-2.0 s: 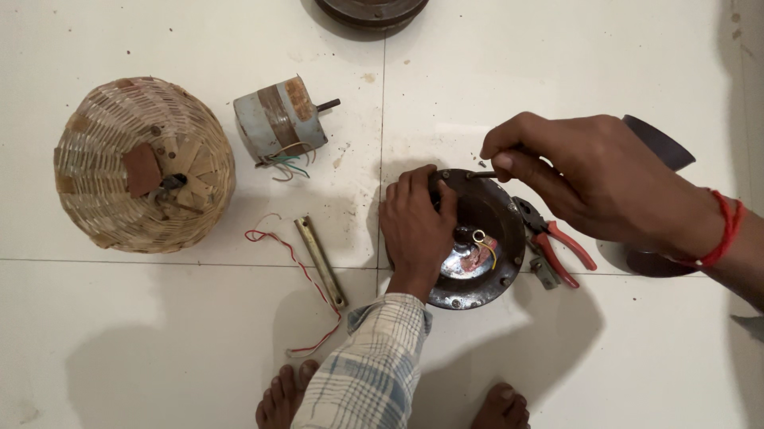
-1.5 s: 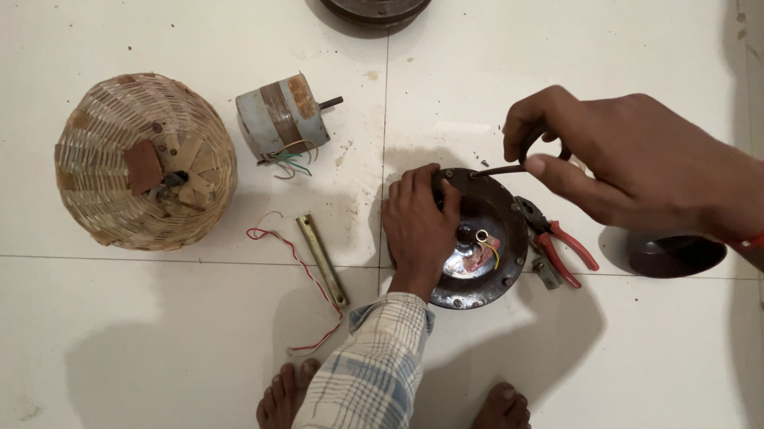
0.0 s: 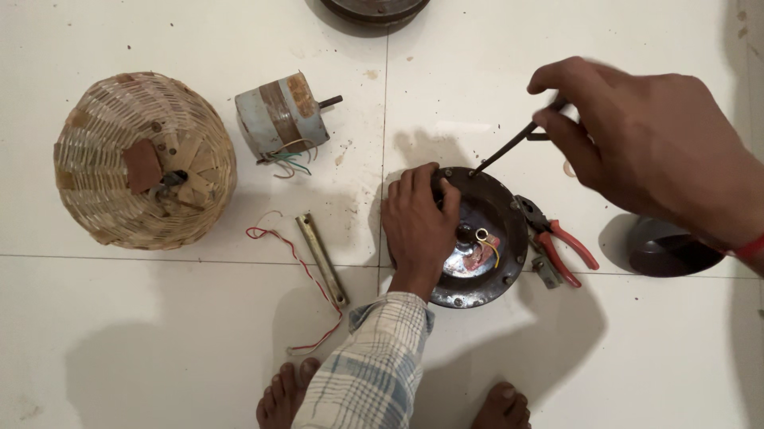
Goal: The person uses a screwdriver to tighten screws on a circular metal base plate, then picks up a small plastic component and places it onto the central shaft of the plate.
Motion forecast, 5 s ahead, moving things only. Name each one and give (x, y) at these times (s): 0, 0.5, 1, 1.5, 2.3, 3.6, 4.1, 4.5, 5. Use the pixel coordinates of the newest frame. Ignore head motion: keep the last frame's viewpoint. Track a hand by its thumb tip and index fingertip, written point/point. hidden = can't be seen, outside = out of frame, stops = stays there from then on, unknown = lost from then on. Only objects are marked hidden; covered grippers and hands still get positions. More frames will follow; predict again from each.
black loop-handled screwdriver: (524, 132) (527, 146) (533, 151) (531, 156) (524, 157) (521, 138) (519, 146) (520, 154) (523, 161)
right hand: (551, 122)/(547, 88) (563, 167)/(533, 133) (572, 167)/(558, 144) (548, 150)/(558, 114) (550, 165)/(543, 122) (550, 162)/(520, 112) (546, 169)/(535, 127) (531, 179)/(546, 141) (517, 156)/(516, 113)

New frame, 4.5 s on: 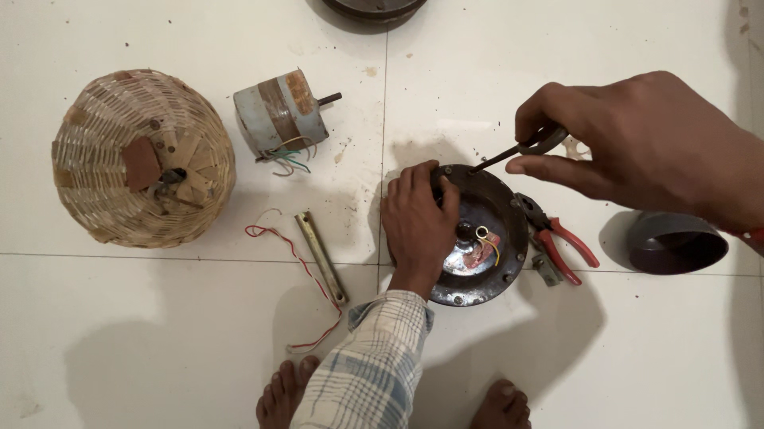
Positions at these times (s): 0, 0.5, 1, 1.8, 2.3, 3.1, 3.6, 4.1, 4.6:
black loop-handled screwdriver: (519, 149) (523, 156) (521, 159) (544, 159) (524, 190) (537, 196) (528, 195) (507, 171) (514, 185)
dark round metal base plate with shaft and wires: (462, 235) (463, 236) (463, 236) (464, 237) (459, 244) (452, 240) (443, 240) (437, 244) (442, 250)
left hand: (444, 181)/(433, 166) (445, 182)/(434, 167) (446, 180)/(437, 165) (461, 185)/(443, 167) (485, 196)/(472, 174) (493, 197)/(465, 171) (481, 195)/(460, 173) (461, 187)/(465, 176) (470, 192)/(473, 184)
right hand: (530, 175)/(546, 136) (516, 151)/(515, 108) (524, 158)/(522, 129) (590, 160)/(571, 148) (592, 192)/(577, 174) (643, 203)/(566, 175) (599, 196)/(555, 176) (557, 164)/(535, 158) (566, 182)/(554, 172)

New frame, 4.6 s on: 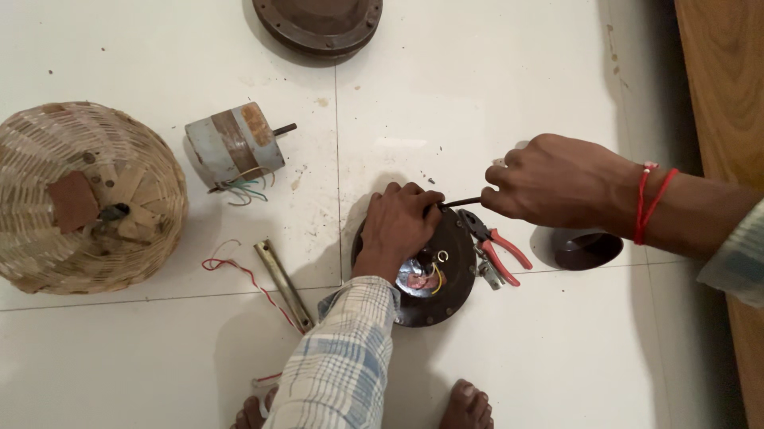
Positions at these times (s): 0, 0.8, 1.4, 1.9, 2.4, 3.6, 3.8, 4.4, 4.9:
black loop-handled screwdriver: (479, 200) (481, 204) (475, 205) (465, 206) (448, 202) (530, 225) stops
dark round metal base plate with shaft and wires: (415, 262) (415, 263) (416, 262) (418, 266) (421, 269) (417, 246) stops
left hand: (436, 208)/(438, 200) (434, 208)/(437, 201) (434, 208)/(436, 201) (438, 213)/(446, 204) (423, 206)/(424, 199) (398, 192)/(379, 180) (403, 194)/(384, 185) (407, 192)/(387, 181) (410, 192)/(389, 181)
right hand: (522, 196)/(510, 187) (536, 202)/(503, 190) (533, 209)/(510, 193) (517, 192)/(523, 192) (486, 181)/(501, 186) (544, 233)/(550, 229) (545, 232)/(552, 228) (545, 229)/(548, 221) (545, 227)/(552, 220)

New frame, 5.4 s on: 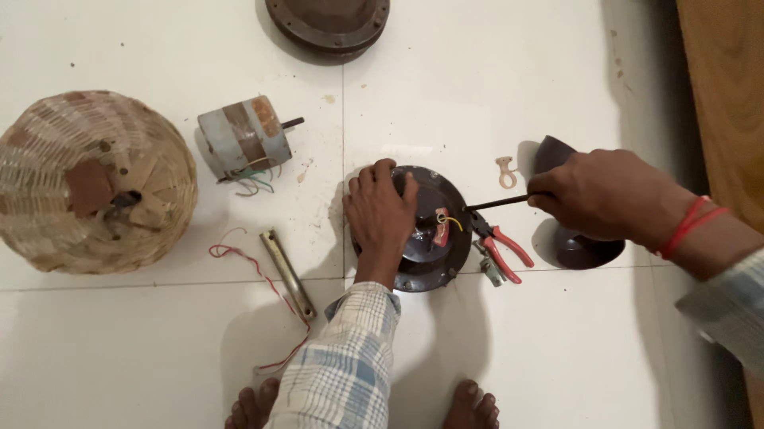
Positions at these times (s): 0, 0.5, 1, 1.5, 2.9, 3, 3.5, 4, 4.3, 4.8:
black loop-handled screwdriver: (522, 198) (514, 183) (519, 199) (511, 182) (494, 169) (495, 168) (493, 168) (488, 164) (489, 150) (475, 129)
left hand: (408, 178)/(389, 167) (397, 171)/(398, 160) (395, 174)/(400, 166) (367, 194)/(363, 176) (370, 188)/(366, 173) (369, 188)/(365, 173) (370, 186)/(366, 173) (374, 181)/(366, 172) (369, 185)/(363, 174) (369, 185)/(364, 174)
right hand: (535, 202)/(541, 198) (528, 188)/(546, 183) (529, 198)/(536, 204) (525, 186)/(532, 184) (506, 174)/(513, 172) (507, 174)/(514, 174) (502, 172)/(508, 168) (497, 169)/(515, 164) (502, 163)/(518, 131) (503, 148)/(489, 101)

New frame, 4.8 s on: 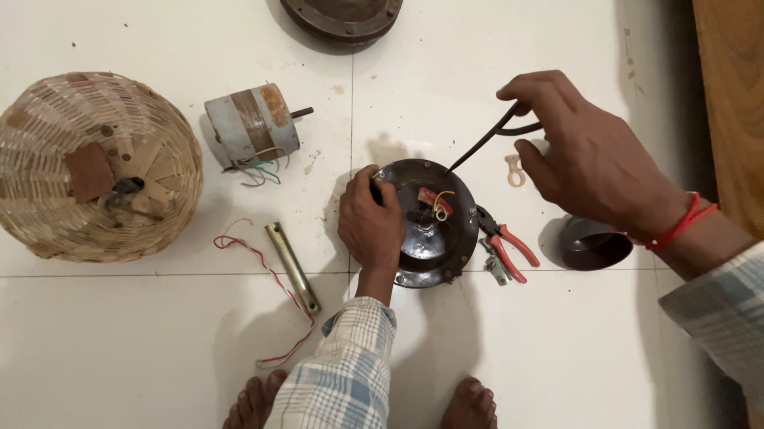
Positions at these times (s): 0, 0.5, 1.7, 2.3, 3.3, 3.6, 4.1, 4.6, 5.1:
black loop-handled screwdriver: (495, 129) (501, 140) (512, 148) (520, 146) (509, 148) (514, 151) (512, 159) (512, 149) (502, 146)
right hand: (523, 149)/(513, 100) (514, 161)/(518, 120) (532, 143)/(541, 108) (541, 142)/(580, 139) (525, 170)/(524, 135) (524, 164)/(552, 144) (510, 136)/(532, 144) (525, 112)/(537, 111) (521, 159)/(517, 95)

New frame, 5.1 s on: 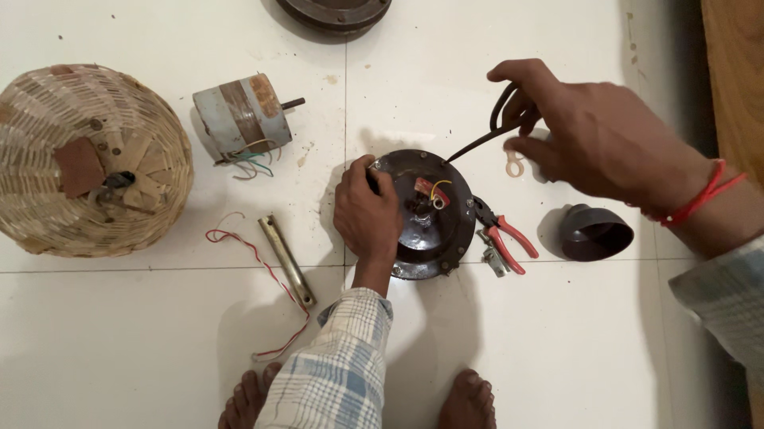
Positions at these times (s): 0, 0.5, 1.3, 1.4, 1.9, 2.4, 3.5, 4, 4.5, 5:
black loop-handled screwdriver: (493, 133) (499, 127) (496, 125) (497, 120) (484, 126) (498, 138) (500, 137) (500, 130) (510, 123) (498, 123)
right hand: (512, 146)/(508, 80) (511, 131)/(545, 85) (510, 111)/(518, 99) (512, 102)/(524, 86) (500, 145)/(511, 107) (499, 121)/(533, 126) (519, 136)/(504, 93) (509, 133)/(526, 101) (538, 109)/(567, 114) (508, 123)/(519, 93)

